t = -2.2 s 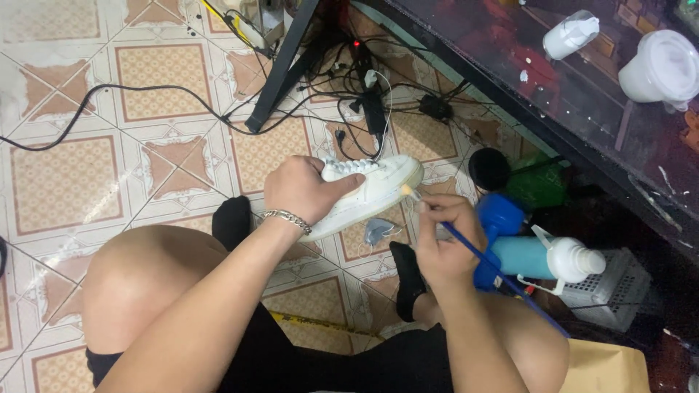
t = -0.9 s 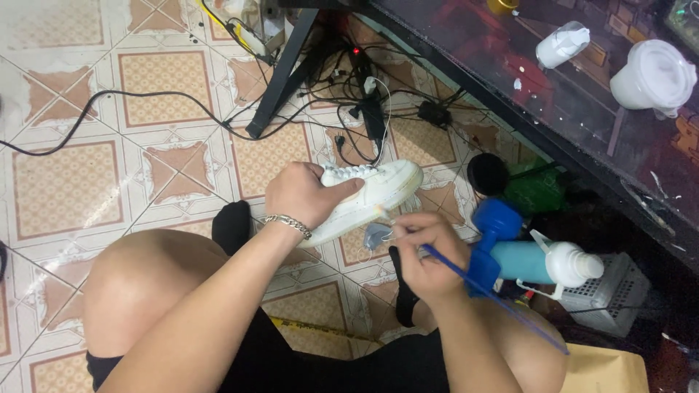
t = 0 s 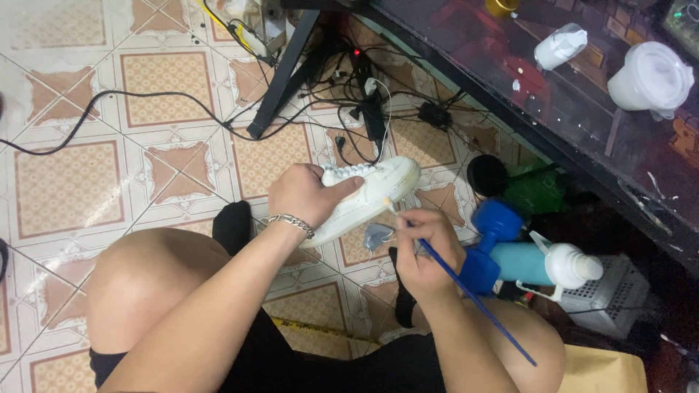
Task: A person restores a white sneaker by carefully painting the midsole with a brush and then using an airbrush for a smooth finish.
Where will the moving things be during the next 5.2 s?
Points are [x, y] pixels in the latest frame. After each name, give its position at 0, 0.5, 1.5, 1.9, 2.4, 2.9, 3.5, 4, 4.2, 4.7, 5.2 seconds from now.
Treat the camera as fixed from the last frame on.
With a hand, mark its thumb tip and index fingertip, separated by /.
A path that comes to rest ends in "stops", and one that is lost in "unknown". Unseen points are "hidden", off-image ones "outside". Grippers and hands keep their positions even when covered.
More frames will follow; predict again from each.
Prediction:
white sneaker: [354, 201] [356, 187] [347, 169] [359, 199] [359, 206] [353, 202] [355, 204] [357, 196] [355, 200] [355, 203] [356, 206]
blue-handled paintbrush: [460, 282] [520, 269] outside outside outside outside outside [655, 245] [526, 270] [488, 260] [488, 254]
left hand: [358, 185]/[330, 203] [350, 171]/[333, 185] [358, 193]/[335, 161] [369, 198]/[364, 197] [364, 196]/[358, 192] [357, 182]/[347, 193] [364, 182]/[341, 199] [372, 169]/[351, 184] [378, 175]/[354, 187] [368, 175]/[358, 182] [369, 178]/[359, 185]
right hand: [397, 220]/[400, 238] [451, 205]/[465, 216] [665, 12]/outside [625, 16]/outside [623, 13]/outside [637, 10]/outside [642, 11]/outside [587, 203]/[612, 223] [445, 233]/[467, 249] [413, 225]/[428, 241] [410, 216]/[424, 233]

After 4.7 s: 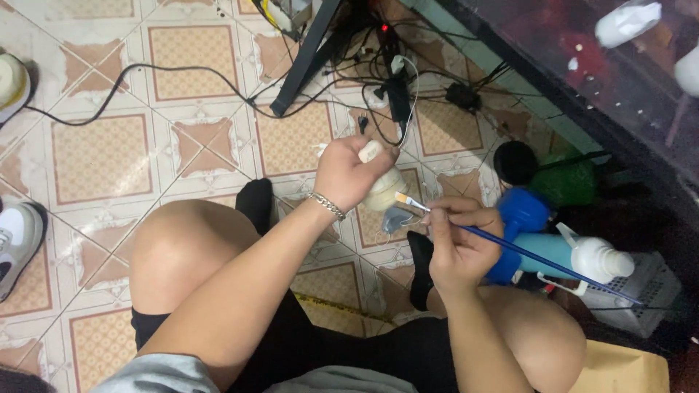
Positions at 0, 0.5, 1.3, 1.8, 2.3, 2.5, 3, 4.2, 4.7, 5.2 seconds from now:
blue-handled paintbrush: [518, 249] [518, 243] [510, 265] [505, 269] [514, 267] [513, 263] [522, 254] [526, 239] [521, 253] [533, 247]
right hand: [441, 209]/[455, 226] [438, 200]/[451, 217] [420, 211]/[436, 229] [414, 211]/[428, 231] [426, 209]/[438, 229] [423, 210]/[437, 229] [438, 206]/[452, 224] [450, 200]/[464, 215] [435, 211]/[453, 225] [441, 202]/[454, 218]

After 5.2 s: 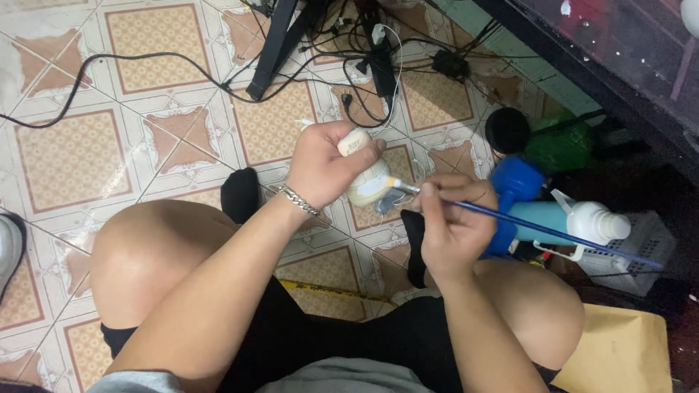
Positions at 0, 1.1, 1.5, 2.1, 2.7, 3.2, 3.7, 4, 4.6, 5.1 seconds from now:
white sneaker: [366, 177] [363, 180] [359, 181] [352, 181] [346, 182] stops
blue-handled paintbrush: [524, 224] [528, 215] [511, 238] [493, 256] [486, 265] [480, 265] [492, 255] [485, 261] [478, 260] [478, 260]
left hand: [376, 151]/[371, 154] [380, 154]/[362, 163] [373, 147]/[356, 159] [370, 146]/[351, 163] [370, 143]/[348, 163] [369, 142]/[343, 168] stops
right hand: [425, 183]/[440, 199] [422, 180]/[436, 195] [412, 191]/[424, 206] [392, 195]/[405, 213] [386, 195]/[393, 211] [379, 201]/[387, 217] [394, 193]/[401, 212] [385, 199]/[394, 217] [382, 199]/[391, 216] [379, 198]/[390, 216]

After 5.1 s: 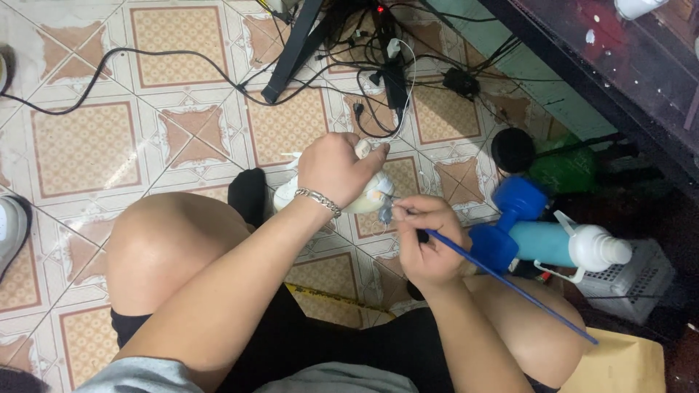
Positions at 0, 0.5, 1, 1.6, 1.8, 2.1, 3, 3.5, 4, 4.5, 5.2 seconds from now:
white sneaker: [358, 190] [361, 189] [367, 184] [371, 184] [372, 185] [372, 185] [371, 184] [369, 172] [335, 148] [371, 172] [377, 178]
blue-handled paintbrush: [488, 270] [499, 266] [511, 243] [504, 257] [510, 251] [519, 242] [518, 223] [543, 244] outside outside outside
left hand: [386, 150]/[357, 174] [386, 149]/[358, 175] [383, 152]/[366, 166] [385, 152]/[370, 166] [385, 154]/[371, 166] [384, 153]/[372, 165] [384, 154]/[374, 163] [372, 144]/[365, 154] [320, 141]/[325, 135] [362, 193]/[371, 176] [365, 191]/[376, 183]
right hand: [393, 203]/[403, 221] [405, 203]/[413, 219] [418, 198]/[430, 213] [406, 205]/[419, 222] [415, 201]/[428, 218] [426, 193]/[439, 210] [436, 188]/[450, 201] [473, 189]/[483, 208] [670, 238]/[690, 266] outside outside

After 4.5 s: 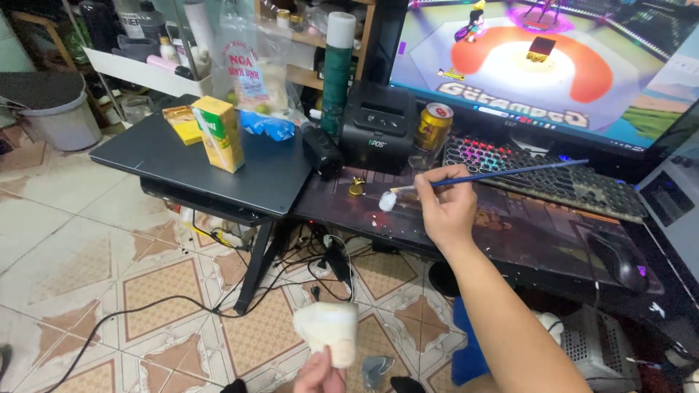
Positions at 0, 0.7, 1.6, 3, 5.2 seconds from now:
white sneaker: [327, 331] [336, 337] [291, 355] outside outside
blue-handled paintbrush: [488, 176] [474, 166] [510, 326] outside outside
left hand: [324, 350]/[329, 334] [329, 350]/[339, 342] [357, 374]/outside outside outside
right hand: [420, 177]/[431, 178] [406, 183]/[417, 184] [473, 291]/[492, 305] outside outside

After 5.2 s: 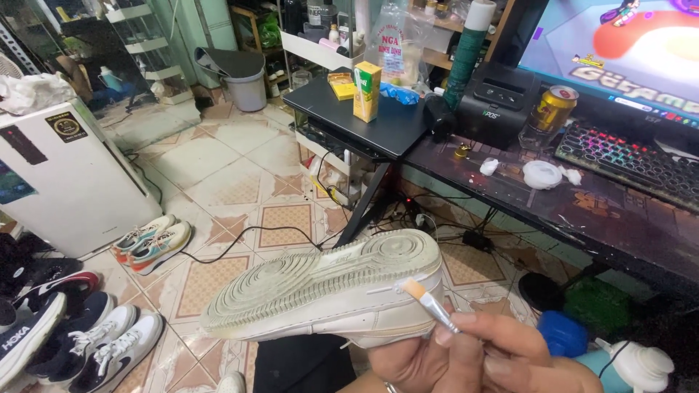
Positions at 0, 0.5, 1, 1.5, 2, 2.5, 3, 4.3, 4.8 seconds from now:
white sneaker: [333, 290] [331, 286] [332, 283] [342, 279] [354, 273] [353, 231] [381, 267] hidden hidden
blue-handled paintbrush: [464, 338] [481, 321] [478, 333] [547, 339] [541, 340] [606, 342] [631, 369] outside outside
left hand: [428, 323]/[452, 329] [452, 329]/[455, 318] [432, 302]/[420, 293] [444, 305]/[436, 294] [437, 307]/[429, 292] [375, 249]/[370, 283] [373, 253]/[376, 258] unknown
right hand: [466, 320]/[505, 350] [489, 315]/[511, 341] [499, 339]/[502, 331] [532, 305]/[547, 336] [524, 312]/[546, 334] [583, 306]/[598, 328] [593, 320]/[601, 325] outside outside

